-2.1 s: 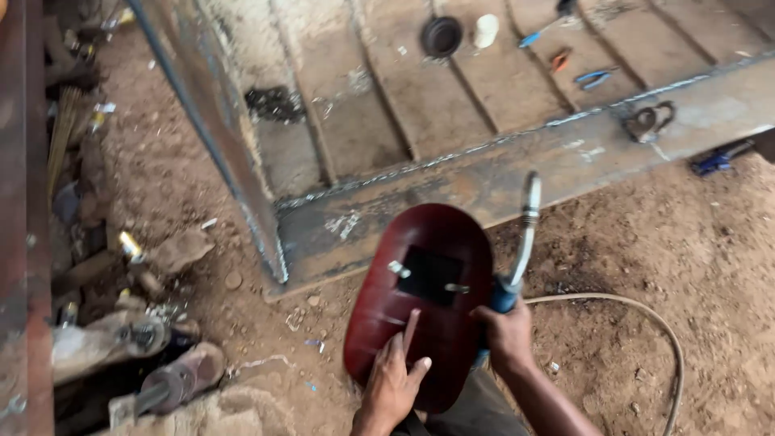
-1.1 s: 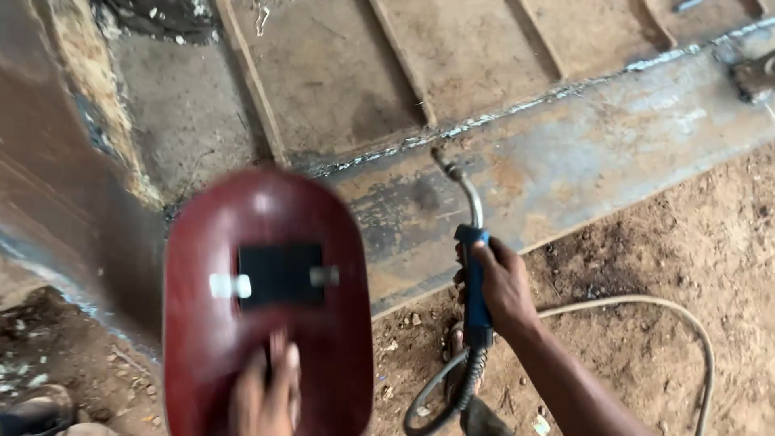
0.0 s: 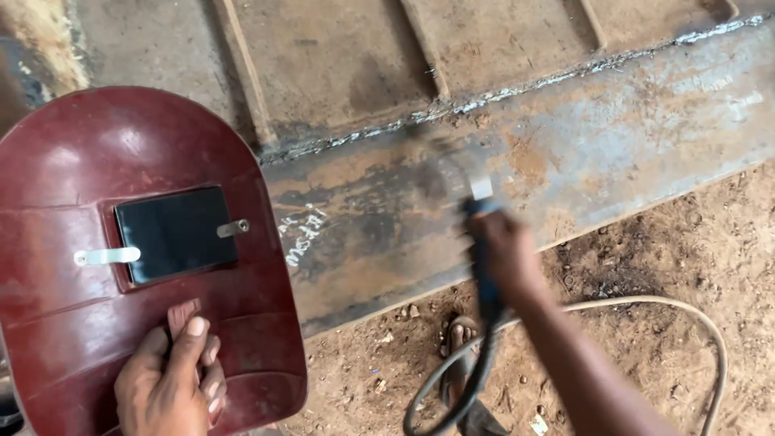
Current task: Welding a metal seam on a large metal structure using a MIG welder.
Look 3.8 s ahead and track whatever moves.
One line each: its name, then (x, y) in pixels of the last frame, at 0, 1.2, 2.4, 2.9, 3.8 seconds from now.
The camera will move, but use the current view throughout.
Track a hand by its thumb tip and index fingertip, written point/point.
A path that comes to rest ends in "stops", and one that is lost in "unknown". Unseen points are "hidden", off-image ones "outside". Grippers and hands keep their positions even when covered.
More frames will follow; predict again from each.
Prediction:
dark red handheld welding shield: (151, 269) (124, 285) (439, 176) (430, 169) (422, 167)
blue-handled MIG welding torch with cable: (484, 236) (453, 251) (425, 369) (444, 365) (456, 363)
left hand: (201, 321)/(208, 316) (173, 326)/(188, 328) (398, 241)/(407, 232) (393, 236)/(401, 229) (385, 235)/(395, 227)
right hand: (480, 219)/(466, 226) (462, 232)/(449, 219) (480, 205)/(468, 197) (481, 242)/(471, 234) (501, 264)/(489, 254)

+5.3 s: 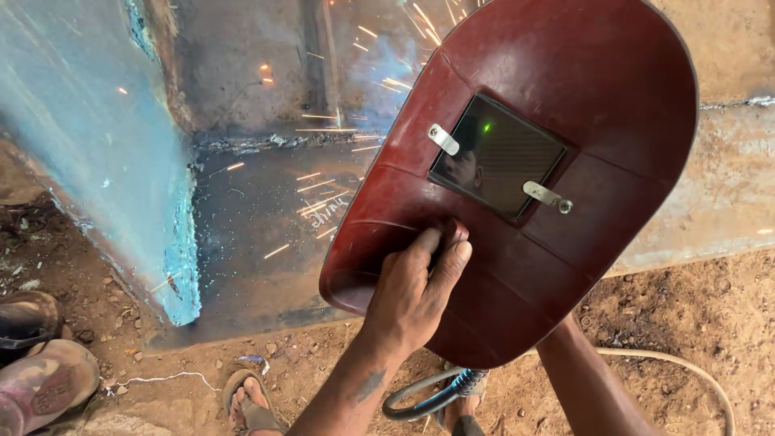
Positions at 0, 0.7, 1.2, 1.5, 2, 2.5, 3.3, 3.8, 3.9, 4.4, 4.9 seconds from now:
dark red handheld welding shield: (511, 179) (503, 179) (486, 184) (500, 177) (496, 180) (496, 180) (494, 181) stops
right hand: (529, 307)/(516, 296) (527, 242)/(511, 231) (533, 243)/(518, 233) (525, 244)/(513, 234) (525, 252)/(513, 241) (552, 304)/(538, 292) (547, 319)/(532, 307) (540, 317)/(526, 305) (538, 313)/(523, 301) (528, 316)/(513, 303) (521, 318)/(506, 306)

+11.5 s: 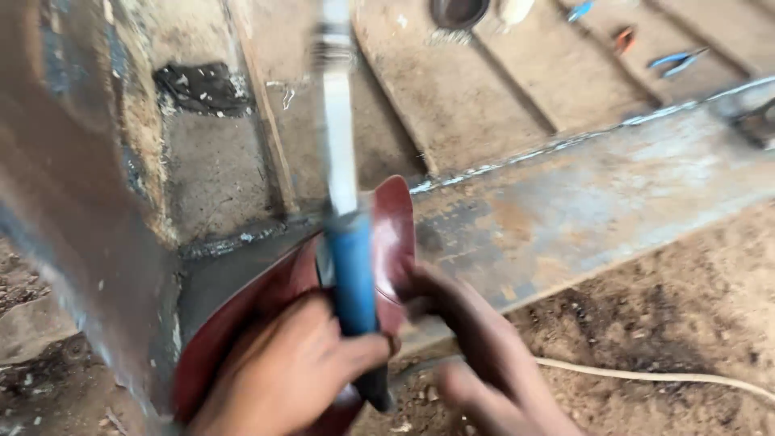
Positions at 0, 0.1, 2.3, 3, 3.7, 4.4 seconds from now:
dark red handheld welding shield: (303, 291) (303, 331) (387, 339) (342, 266) (271, 250) (279, 248)
blue-handled MIG welding torch with cable: (352, 266) (394, 283) (475, 294) (434, 286) (456, 289) (457, 272)
left hand: (359, 364)/(377, 347) (398, 361)/(394, 342) unknown
right hand: (431, 387)/(427, 303) (409, 365)/(408, 279) (452, 333)/(454, 296) (431, 270)/(432, 259) (463, 267)/(449, 252) (466, 254)/(458, 238)

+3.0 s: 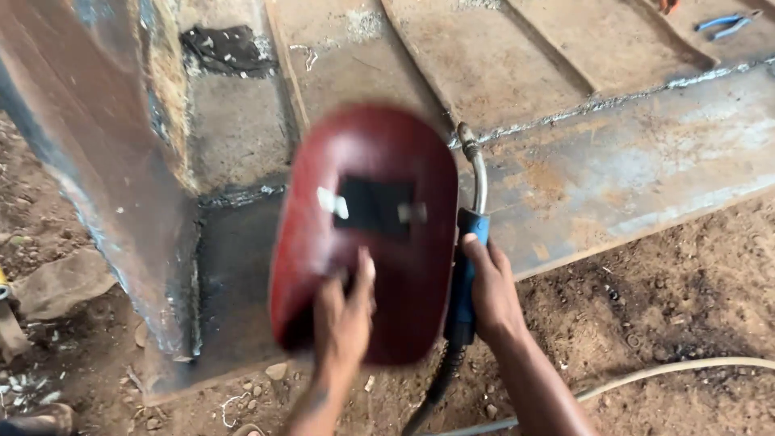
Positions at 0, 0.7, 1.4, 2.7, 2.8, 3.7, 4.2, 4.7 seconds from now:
dark red handheld welding shield: (367, 236) (290, 216) (299, 215) (456, 199) (448, 199) (438, 196) stops
blue-handled MIG welding torch with cable: (469, 260) (494, 264) (493, 246) (504, 340) (501, 338) (511, 309) (509, 311) (516, 313)
left hand: (368, 261)/(370, 295) (316, 252)/(324, 264) (316, 254)/(324, 268) (421, 264)/(427, 242) (418, 264)/(424, 243) (412, 259)/(417, 239) stops
right hand: (467, 241)/(466, 232) (503, 239)/(486, 224) (505, 226)/(494, 209) (497, 229)/(489, 236) (494, 229)/(487, 239) (498, 237)/(496, 230) (495, 238)/(493, 236) (502, 239)/(499, 241)

